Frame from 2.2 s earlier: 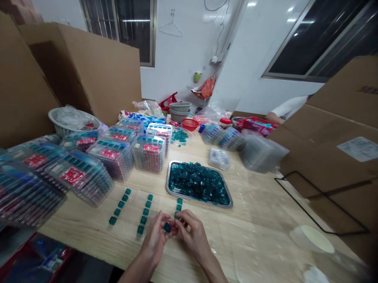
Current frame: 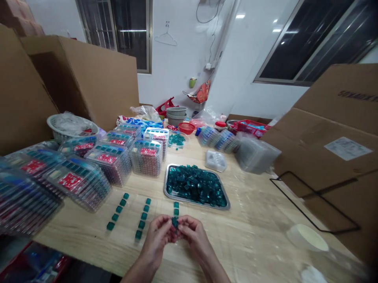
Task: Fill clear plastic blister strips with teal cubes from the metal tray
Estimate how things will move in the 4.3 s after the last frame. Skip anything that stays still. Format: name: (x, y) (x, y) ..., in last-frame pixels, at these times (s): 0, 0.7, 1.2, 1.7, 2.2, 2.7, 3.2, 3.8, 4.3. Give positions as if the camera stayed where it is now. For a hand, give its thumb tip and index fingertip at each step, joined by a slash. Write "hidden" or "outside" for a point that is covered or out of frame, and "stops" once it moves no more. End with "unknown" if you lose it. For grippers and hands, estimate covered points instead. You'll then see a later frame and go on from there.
teal cube: (176, 219) (176, 219) (176, 219) (176, 219) (176, 219) (176, 219) (176, 219) (161, 218) (161, 218)
teal cube: (176, 228) (176, 228) (176, 228) (176, 228) (176, 228) (176, 228) (176, 228) (162, 227) (160, 227)
teal cube: (175, 222) (175, 230) (177, 239) (175, 235) (176, 238) (175, 239) hidden hidden (159, 237)
clear plastic blister strip: (176, 219) (176, 219) (176, 219) (176, 219) (176, 219) (176, 219) (177, 220) (162, 219) (161, 218)
left hand: (174, 220)/(173, 223) (177, 236)/(172, 232) (177, 239)/(175, 233) (176, 242)/(175, 236) (176, 239)/(177, 239) (172, 237)/(176, 238) (175, 239)/(181, 241) (159, 238)/(166, 244) (187, 252)/(188, 234)
right hand: (177, 226)/(177, 223) (176, 233)/(178, 229) (177, 239)/(181, 239) (180, 237)/(178, 241) (183, 237)/(177, 242) (183, 242)/(176, 241) (191, 236)/(184, 236) (191, 226)/(184, 221) (192, 197)/(191, 199)

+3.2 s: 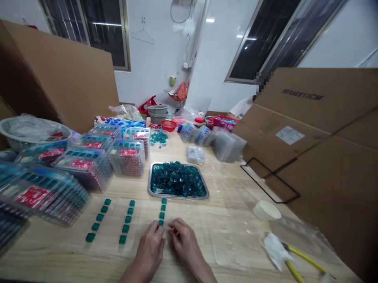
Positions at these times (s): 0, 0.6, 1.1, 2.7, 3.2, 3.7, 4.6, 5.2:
teal cube: (162, 215) (147, 218) stops
teal cube: (161, 223) (147, 226) stops
clear plastic blister strip: (162, 216) (147, 219) stops
left hand: (160, 235)/(166, 236) (144, 237)/(152, 242) (173, 245)/(173, 227) (169, 239)/(173, 235) (175, 214)/(180, 209) unknown
right hand: (175, 229)/(168, 230) (175, 219)/(169, 216) (175, 192)/(174, 194) (187, 185)/(188, 183) (170, 154)/(168, 153) (158, 189)/(154, 191) (177, 206)/(172, 204) (176, 205)/(171, 206)

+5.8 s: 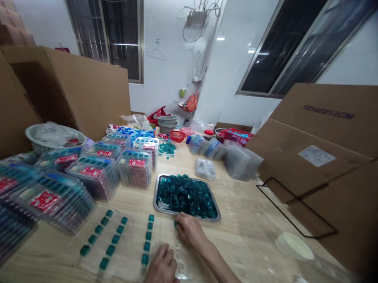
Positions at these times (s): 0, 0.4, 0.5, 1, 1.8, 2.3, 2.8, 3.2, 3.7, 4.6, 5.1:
teal cube: hidden hidden (179, 211) (181, 226) (181, 249) (187, 238) (178, 233) stops
teal cube: hidden hidden hidden (177, 217) (177, 217) (177, 217) (177, 217) (177, 217) (177, 217) (181, 180) hidden
left hand: (179, 281)/(174, 264) (181, 278)/(174, 267) (181, 276)/(175, 265) (180, 237)/(181, 234) (183, 246)/(179, 251) (180, 252)/(178, 259) (176, 256)/(178, 261) stops
right hand: (181, 224)/(178, 228) (181, 211)/(173, 205) (182, 214)/(177, 208) (184, 227)/(183, 221) (184, 250)/(181, 246) (188, 241)/(185, 237) (182, 233)/(176, 234) (180, 232)/(177, 243) (182, 215)/(177, 219) (185, 183)/(181, 180) (170, 165)/(165, 164)

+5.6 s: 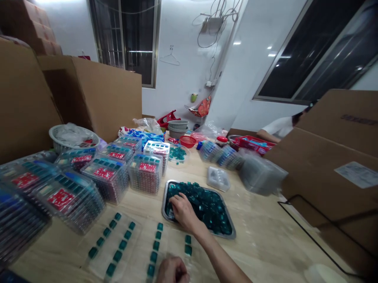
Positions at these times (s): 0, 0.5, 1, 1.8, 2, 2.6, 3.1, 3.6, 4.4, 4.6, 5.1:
teal cube: hidden hidden (191, 246) (187, 262) stops
teal cube: hidden hidden hidden hidden hidden (192, 241) (190, 273) (186, 278) stops
teal cube: hidden hidden hidden hidden hidden hidden hidden hidden (217, 223) (218, 224) outside
left hand: (186, 277)/(187, 281) (182, 275)/(185, 278) (184, 275)/(186, 282) (185, 276)/(186, 282) (184, 276)/(186, 282) (184, 276)/outside (178, 280)/(186, 282) (179, 278)/(184, 281) stops
right hand: (177, 204)/(170, 205) (172, 215)/(167, 216) (195, 249)/(192, 247) (193, 262)/(190, 271) (190, 230)/(186, 233) (194, 243)/(191, 238) (198, 279)/(192, 278) (191, 279)/outside (214, 222)/(213, 218) (213, 223)/(212, 217) outside

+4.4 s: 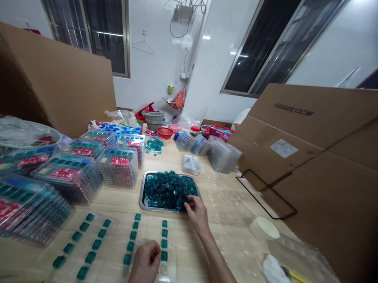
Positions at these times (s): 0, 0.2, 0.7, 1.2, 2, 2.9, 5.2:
clear plastic blister strip: (164, 245) (164, 245) (164, 245) (164, 245) (164, 245) (164, 245) (156, 242)
teal cube: (189, 203) (189, 204) (174, 265) (168, 272) (162, 277) (162, 271) hidden
clear plastic blister strip: hidden hidden hidden hidden hidden (213, 263) (190, 245)
left hand: (158, 256)/(159, 259) (158, 256)/(159, 259) (157, 256)/(160, 259) (156, 256)/(161, 258) (153, 271)/(162, 267) (153, 266)/(160, 262) (164, 254)/(165, 245)
right hand: (187, 202)/(186, 199) (186, 203)/(185, 199) (176, 267)/(174, 265) (172, 272)/(167, 273) (166, 280)/(162, 281) (166, 272)/(161, 281) (198, 223)/(194, 222)

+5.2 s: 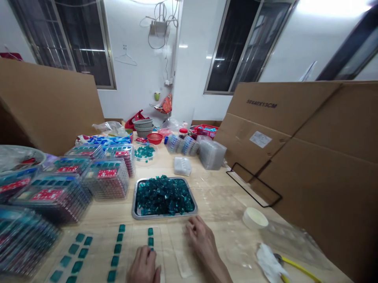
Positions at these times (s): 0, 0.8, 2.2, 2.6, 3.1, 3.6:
teal cube: hidden hidden (191, 202) (188, 236) (183, 240) (184, 239)
left hand: (159, 264)/(160, 254) (198, 278)/(193, 247) outside/(190, 265) outside/(191, 268) outside/(192, 266) outside/(191, 269)
right hand: (191, 224)/(187, 224) (188, 229)/(183, 226) (189, 202)/(187, 196) (193, 237)/(185, 234) (187, 236)/(183, 241) (191, 208)/(191, 205)

